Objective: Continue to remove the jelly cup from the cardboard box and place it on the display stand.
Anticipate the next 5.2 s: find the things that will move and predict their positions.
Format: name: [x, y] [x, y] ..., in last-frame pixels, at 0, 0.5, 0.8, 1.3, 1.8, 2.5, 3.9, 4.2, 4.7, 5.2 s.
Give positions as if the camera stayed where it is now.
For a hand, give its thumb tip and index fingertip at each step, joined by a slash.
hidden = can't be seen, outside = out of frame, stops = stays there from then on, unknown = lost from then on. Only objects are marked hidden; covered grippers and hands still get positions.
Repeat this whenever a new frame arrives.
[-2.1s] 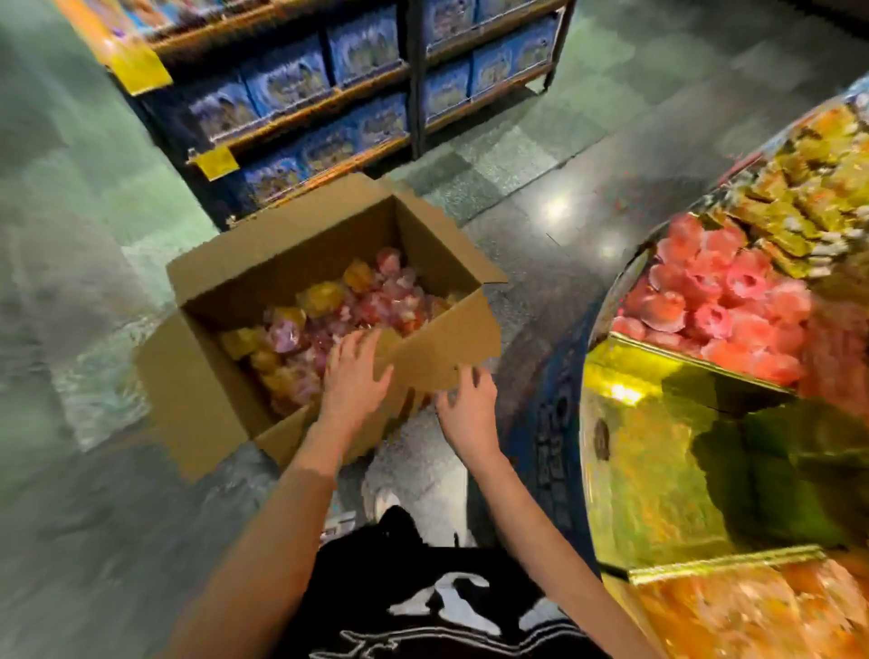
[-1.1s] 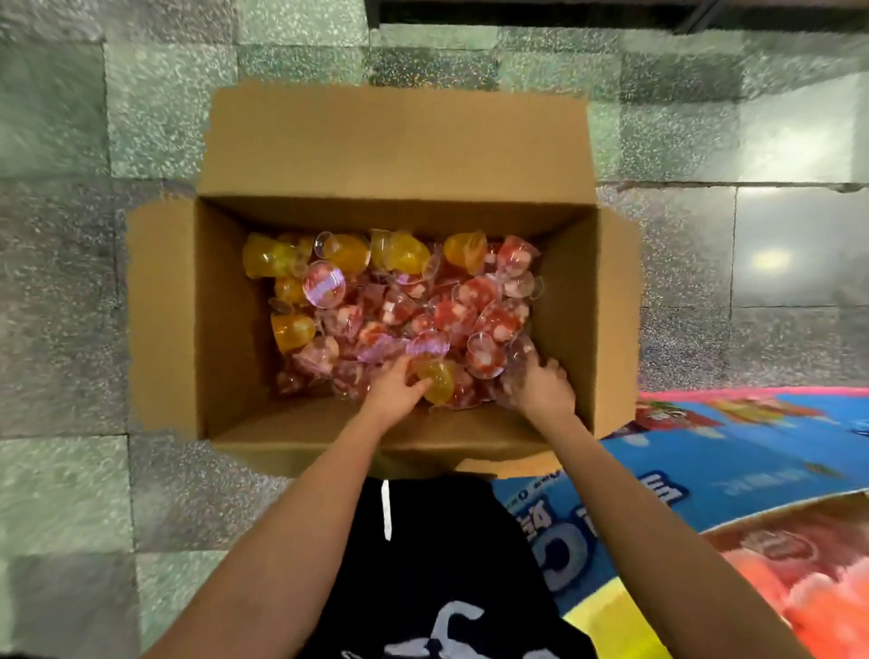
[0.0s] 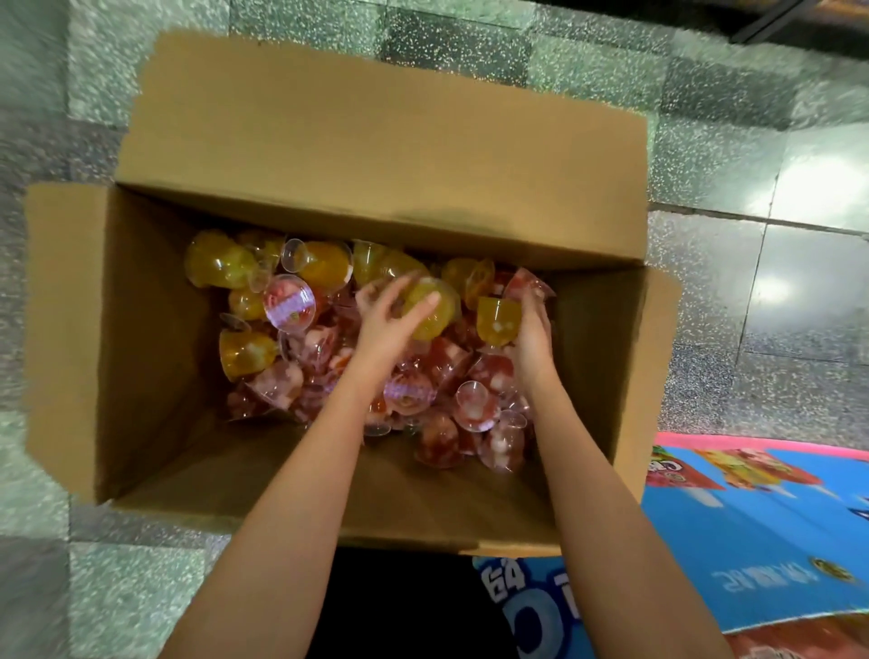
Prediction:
yellow jelly cup: [430, 308] [442, 327] [445, 335] [428, 421] outside outside outside outside outside outside
yellow jelly cup: [498, 319] [483, 326] [478, 329] [489, 416] outside outside outside outside outside outside
yellow jelly cup: [395, 268] [392, 274] [406, 282] [417, 332] outside outside outside outside outside outside
left hand: [442, 294]/[407, 264] [428, 289]/[374, 253] [431, 295]/[382, 267] [436, 355]/[386, 290] unknown
right hand: [512, 284]/[508, 276] [493, 296]/[522, 314] [499, 311]/[522, 325] [526, 413]/[521, 389] outside outside outside outside outside outside

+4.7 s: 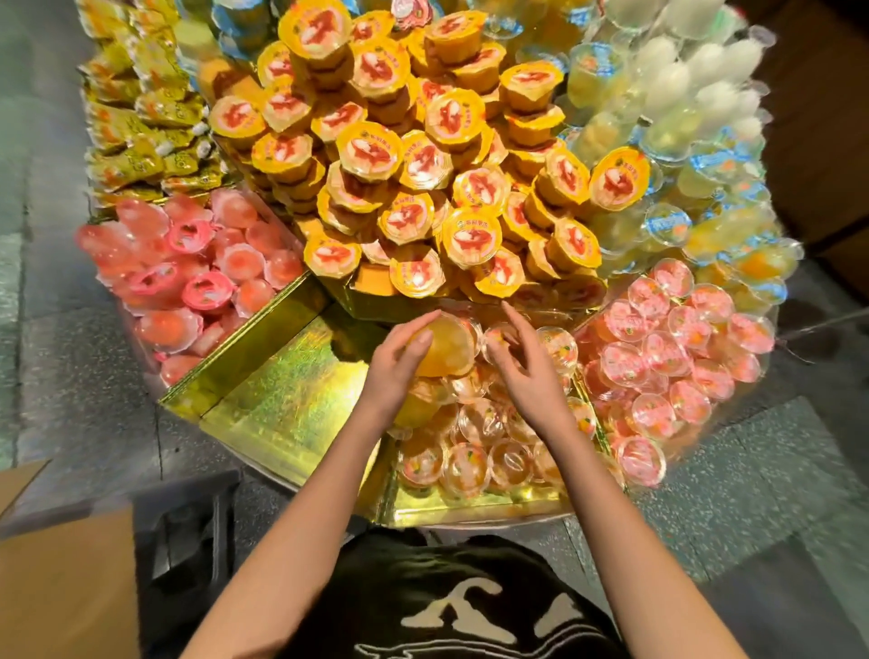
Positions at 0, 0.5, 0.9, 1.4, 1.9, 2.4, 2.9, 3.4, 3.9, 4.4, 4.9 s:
yellow jelly cup: [415, 405] [509, 444] [511, 442] [536, 419] [581, 394] [549, 387] [530, 393] [524, 390] [526, 389] stops
yellow jelly cup: [444, 345] [544, 391] [574, 399] [558, 388] [593, 391] [582, 395] [580, 394] [583, 391] [589, 390] [606, 394] [588, 436]
left hand: [434, 335]/[446, 315] [531, 366]/[533, 363] [469, 377]/[510, 396] [507, 367]/[530, 374] [560, 344]/[585, 351] [583, 415]/[547, 360] [557, 414]/[522, 367] [549, 412]/[513, 362] [554, 410]/[520, 360] [515, 418]/[474, 383] [275, 537]/[239, 502]
right hand: [482, 339]/[496, 302] [562, 397]/[563, 360] [563, 420]/[580, 368] [550, 414]/[571, 362] [567, 443]/[565, 396] [590, 427]/[597, 382] [612, 416]/[612, 384] [581, 407]/[587, 368] [583, 402]/[590, 365] [588, 396]/[607, 367] [334, 521]/[346, 459]

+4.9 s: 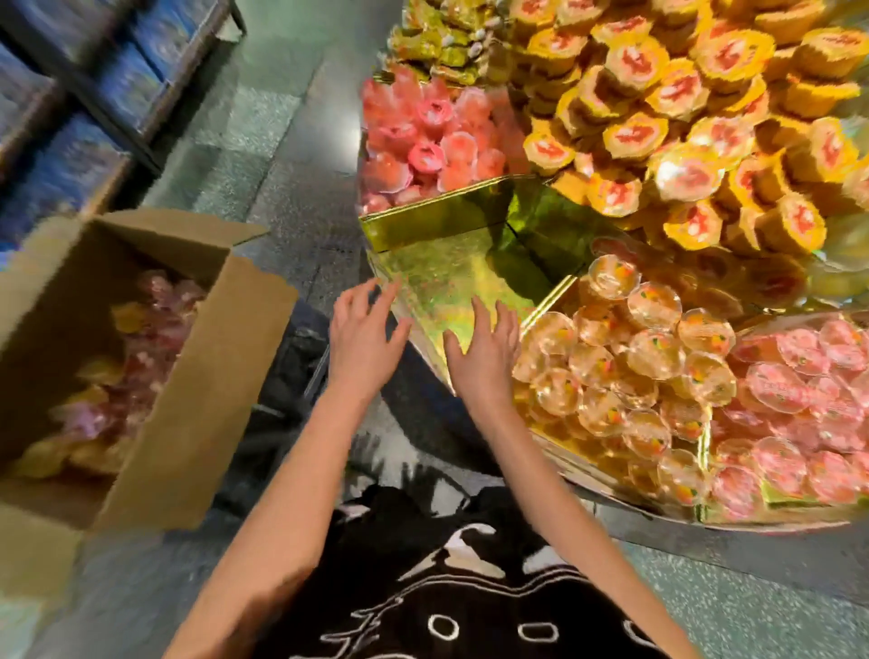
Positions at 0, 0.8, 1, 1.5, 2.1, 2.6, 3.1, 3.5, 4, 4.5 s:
yellow jelly cup: [130, 318] [130, 318] [130, 318] [126, 320] [148, 326] [152, 355] [153, 366] [151, 362] [87, 307] [99, 282]
yellow jelly cup: hidden [71, 403] [71, 403] [71, 403] [73, 398] [86, 385] [112, 387] [102, 382] [9, 334] [3, 316]
yellow jelly cup: [102, 371] [102, 371] [102, 371] [102, 371] [102, 371] [102, 371] [93, 368] [86, 366] outside [4, 249]
left hand: [407, 317]/[396, 282] [61, 387]/[38, 387] [39, 373]/[21, 377] [49, 388]/[17, 407] [65, 395]/[56, 419] [54, 383]/[55, 395] [74, 367]/[84, 384] [72, 362]/[67, 372] outside outside
right hand: [449, 334]/[478, 300] [98, 377]/[104, 345] [77, 350]/[77, 327] [83, 321]/[89, 300] [89, 317]/[113, 302] [90, 352]/[101, 347] [84, 366]/[87, 363] [81, 353]/[82, 349] outside outside

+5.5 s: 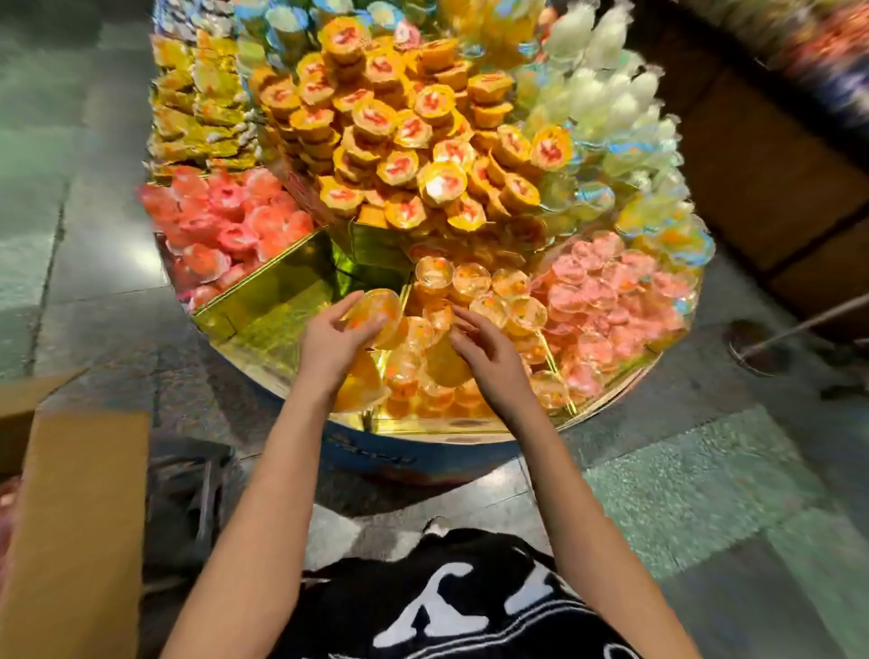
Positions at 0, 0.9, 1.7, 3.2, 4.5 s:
yellow jelly cup: [449, 356] [441, 308] [447, 298] [457, 299] [457, 299]
yellow jelly cup: [357, 385] [366, 314] [370, 316] [482, 326] [527, 327]
yellow jelly cup: [373, 317] [379, 269] [393, 276] [549, 343] [565, 337]
left hand: [386, 314]/[364, 290] [389, 266]/[365, 255] [404, 276]/[386, 260] [483, 291]/[477, 293] [532, 338]/[507, 320]
right hand: [448, 337]/[448, 310] [431, 316]/[440, 291] [430, 307]/[461, 271] [529, 352]/[565, 337] [580, 341]/[587, 324]

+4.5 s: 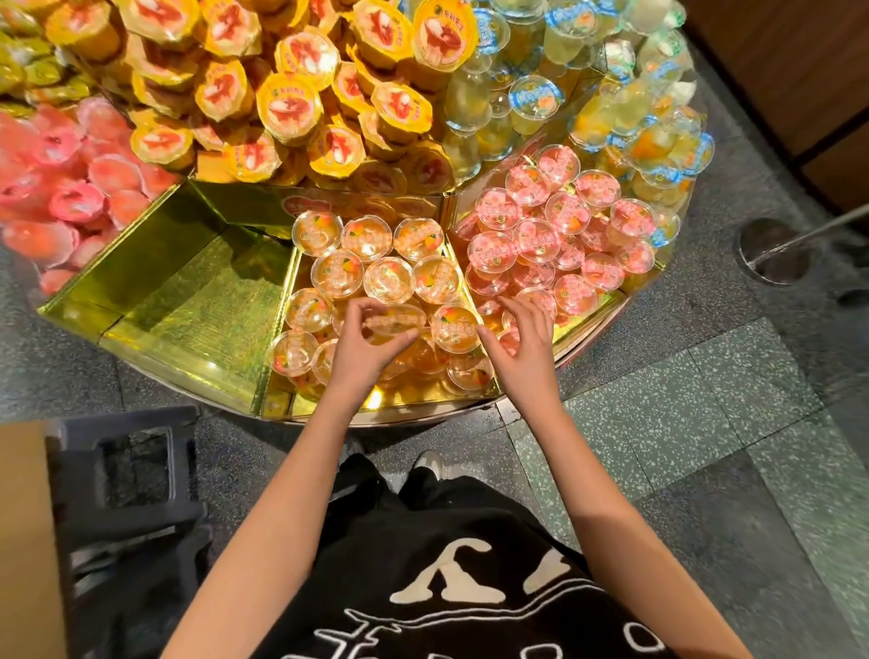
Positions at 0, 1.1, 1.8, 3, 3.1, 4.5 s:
yellow jelly cup: [394, 326] [405, 325] [413, 322] stops
left hand: [416, 330]/[387, 306] [423, 346]/[381, 304] [170, 374]/[118, 338] outside outside outside
right hand: [482, 327]/[498, 299] [457, 333]/[480, 299] [246, 347]/[264, 298] outside outside outside

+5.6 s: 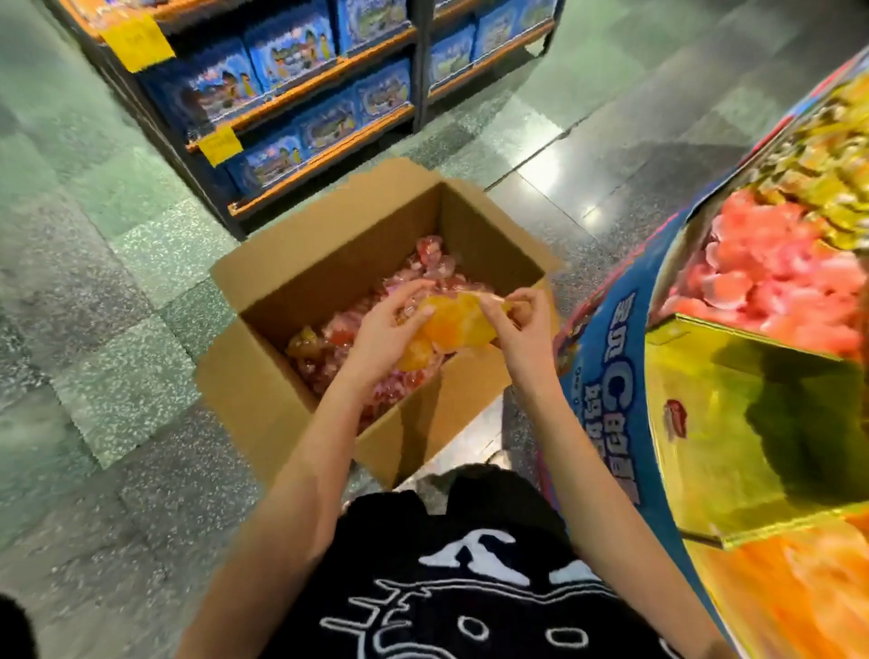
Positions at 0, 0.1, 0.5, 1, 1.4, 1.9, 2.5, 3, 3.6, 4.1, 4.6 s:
yellow jelly cup: [475, 318] [519, 331] [776, 453] outside outside outside outside outside stops
yellow jelly cup: [441, 322] [474, 325] [686, 392] outside outside outside outside outside outside outside outside
yellow jelly cup: [414, 353] [446, 356] [638, 408] [846, 525] outside outside outside outside [863, 506] outside outside
left hand: [432, 307]/[436, 285] [477, 315]/[482, 292] [687, 379]/[699, 361] outside outside outside outside outside outside outside outside
right hand: [480, 295]/[504, 298] [530, 314]/[554, 323] [747, 447]/[790, 428] outside outside outside outside outside outside outside outside

